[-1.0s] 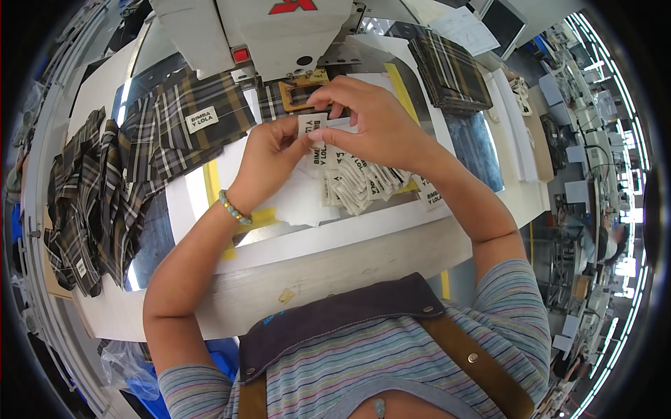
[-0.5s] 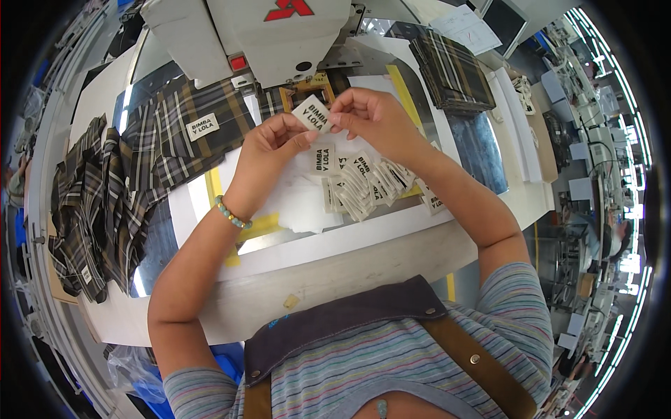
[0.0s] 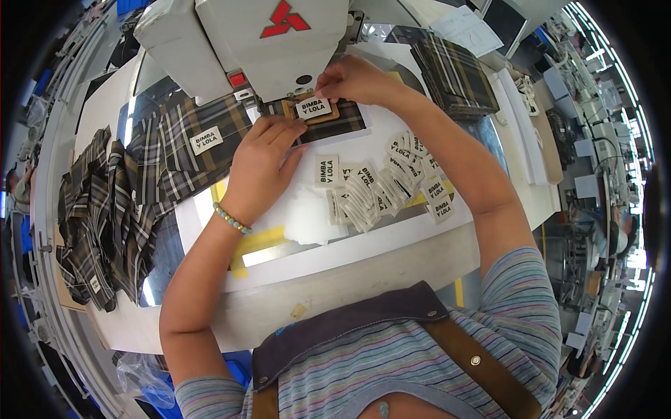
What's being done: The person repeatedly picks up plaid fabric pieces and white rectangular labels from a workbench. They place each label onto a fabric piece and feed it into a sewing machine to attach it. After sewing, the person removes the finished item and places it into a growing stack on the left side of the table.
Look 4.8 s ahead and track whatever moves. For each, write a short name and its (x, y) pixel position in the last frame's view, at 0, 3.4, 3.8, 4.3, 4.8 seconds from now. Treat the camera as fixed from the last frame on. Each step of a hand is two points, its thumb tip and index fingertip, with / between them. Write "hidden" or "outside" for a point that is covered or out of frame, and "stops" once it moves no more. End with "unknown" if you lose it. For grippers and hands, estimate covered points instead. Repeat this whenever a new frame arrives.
white BIMBA Y LOLA label: (313, 107) hidden (311, 115) (311, 115) (297, 113)
right hand: (318, 97)/(321, 96) (330, 111)/(312, 106) (401, 109)/(388, 101) (419, 96)/(410, 85) (419, 97)/(409, 87)

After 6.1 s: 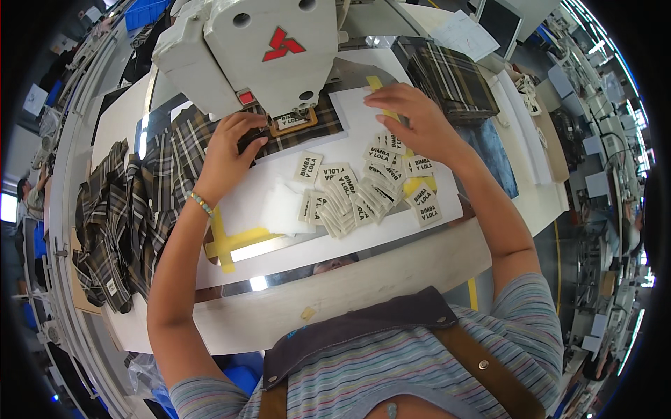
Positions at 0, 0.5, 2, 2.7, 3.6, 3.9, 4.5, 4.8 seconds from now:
plaid fabric piece: (296, 125) (293, 125) (232, 141) (232, 141) (232, 141) (232, 141) (230, 141) (204, 138)
thin white backing sheet: hidden hidden (307, 186) (306, 151) (323, 117) (323, 115) (317, 117) (315, 118)
left hand: (263, 143)/(263, 123) (269, 149)/(260, 128) (322, 218)/(306, 150) (304, 169)/(299, 152) (316, 184)/(323, 158) (330, 187)/(331, 148) (292, 180)/(284, 138) (238, 169)/(230, 135)
right hand: (382, 120)/(370, 103) (341, 139)/(333, 117) (315, 183)/(321, 173) (318, 152)/(320, 149) (352, 117)/(357, 117) (344, 109)/(345, 110) (343, 156)/(329, 131) (342, 155)/(329, 131)

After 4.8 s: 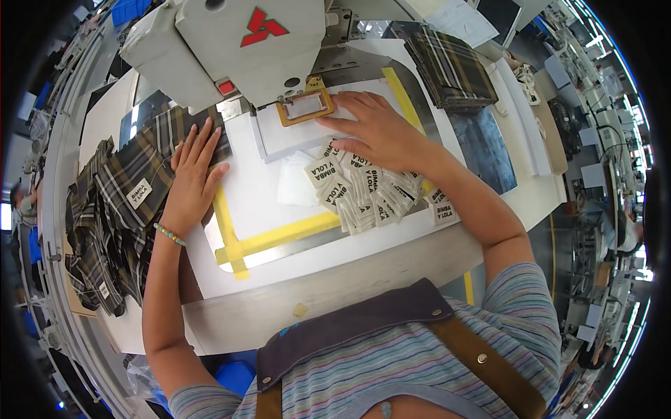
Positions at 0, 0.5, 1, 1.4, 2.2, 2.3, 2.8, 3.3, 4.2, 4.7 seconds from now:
plaid fabric piece: (189, 134) (206, 130) stops
plaid fabric piece: hidden (449, 65) (449, 65) (447, 60) (443, 62) (443, 58) (392, 83) (368, 93) (306, 117) (306, 117)
left hand: (226, 165)/(216, 129) (304, 182)/(303, 138) (323, 176)/(314, 123) (323, 186)/(312, 134) (340, 202)/(352, 169) (348, 200)/(361, 170) (352, 128)/(370, 110) (335, 145)/(345, 133) (268, 187)/(270, 152) (270, 189)/(273, 154)
right hand: (336, 147)/(322, 122) (338, 142)/(321, 119) (341, 140)/(323, 120) (432, 87)/(427, 67) (455, 80)/(455, 78) (459, 72)/(459, 69) (383, 124)/(381, 119) (404, 122)/(398, 118) (363, 144)/(350, 121) (372, 141)/(359, 122)

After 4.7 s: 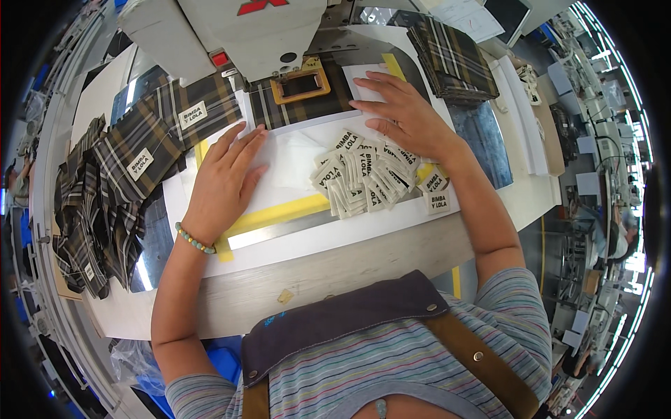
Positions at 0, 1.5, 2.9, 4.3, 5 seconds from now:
white BIMBA Y LOLA label: hidden hidden (314, 84) (296, 89) (296, 91)
left hand: (259, 168)/(264, 132) (372, 189)/(375, 114) (280, 123)/(282, 112) (290, 133)/(294, 101) (267, 128)/(265, 99)
right hand: (368, 125)/(355, 105) (410, 137)/(395, 103) (323, 77)/(322, 75) (324, 97)/(303, 95) (323, 98)/(295, 99)

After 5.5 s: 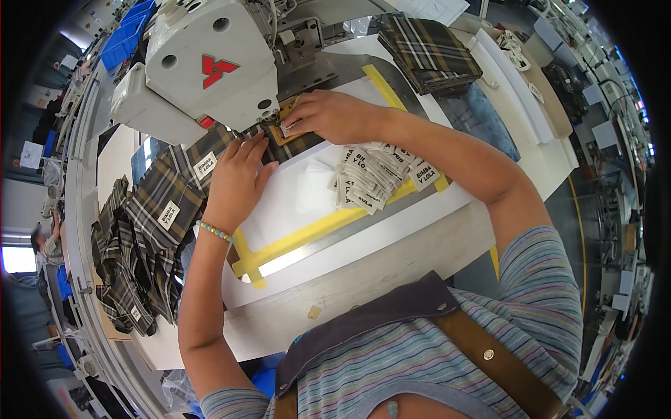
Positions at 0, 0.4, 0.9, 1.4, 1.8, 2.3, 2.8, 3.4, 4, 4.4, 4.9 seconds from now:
plaid fabric piece: (287, 135) (284, 129) (294, 120) (295, 125) (293, 129) (295, 129) (289, 128) (284, 129) (286, 127) (284, 124) (275, 135)
white BIMBA Y LOLA label: (289, 127) (285, 118) (291, 113) (286, 122) (287, 123) (287, 123) (282, 122) (280, 124) (280, 124) (281, 125) (278, 129)
left hand: (271, 165)/(264, 139) (267, 158)/(259, 134) (236, 179)/(235, 156) (283, 165)/(285, 141) (292, 156)/(292, 126) (290, 156)/(291, 128) (287, 152)/(287, 125) (249, 167)/(245, 150) (263, 159)/(249, 140) (259, 153)/(247, 153) (245, 164)/(238, 163)
right hand: (314, 127)/(291, 133) (309, 118)/(288, 124) (373, 84)/(360, 77) (383, 81)/(372, 74) (388, 79)/(377, 72) (388, 79)/(377, 72) (391, 81)/(378, 74) (392, 89)/(380, 83) (355, 105)/(340, 93) (337, 121)/(323, 108) (322, 127)/(311, 116)

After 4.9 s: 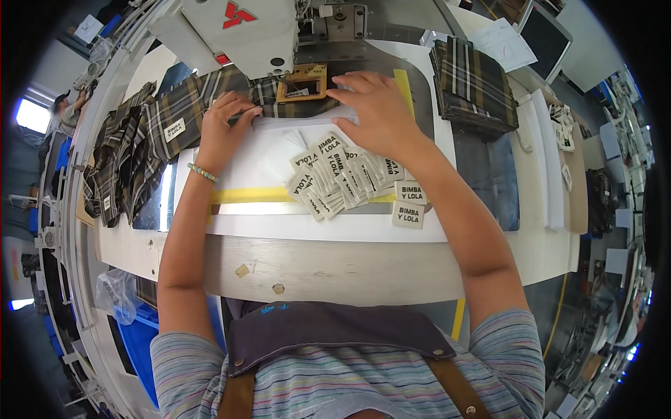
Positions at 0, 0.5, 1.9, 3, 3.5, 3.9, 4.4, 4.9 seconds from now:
plaid fabric piece: (294, 98) (285, 107) (229, 107) stops
white BIMBA Y LOLA label: (297, 93) (280, 114) (228, 117) stops
thin white backing sheet: hidden hidden (290, 144) (317, 92) (315, 92) (312, 93) stops
left hand: (257, 114)/(252, 110) (242, 121)/(237, 118) (285, 166)/(285, 124) (319, 162)/(330, 129) (306, 152)/(315, 120) (316, 156)/(319, 122) (309, 152)/(309, 113) (310, 152)/(308, 110)
right hand: (336, 109)/(332, 95) (333, 118)/(326, 111) (301, 143)/(314, 141) (360, 100)/(356, 87) (359, 123)/(343, 97) (335, 137)/(335, 107) (331, 135)/(333, 106) (327, 136)/(327, 106)

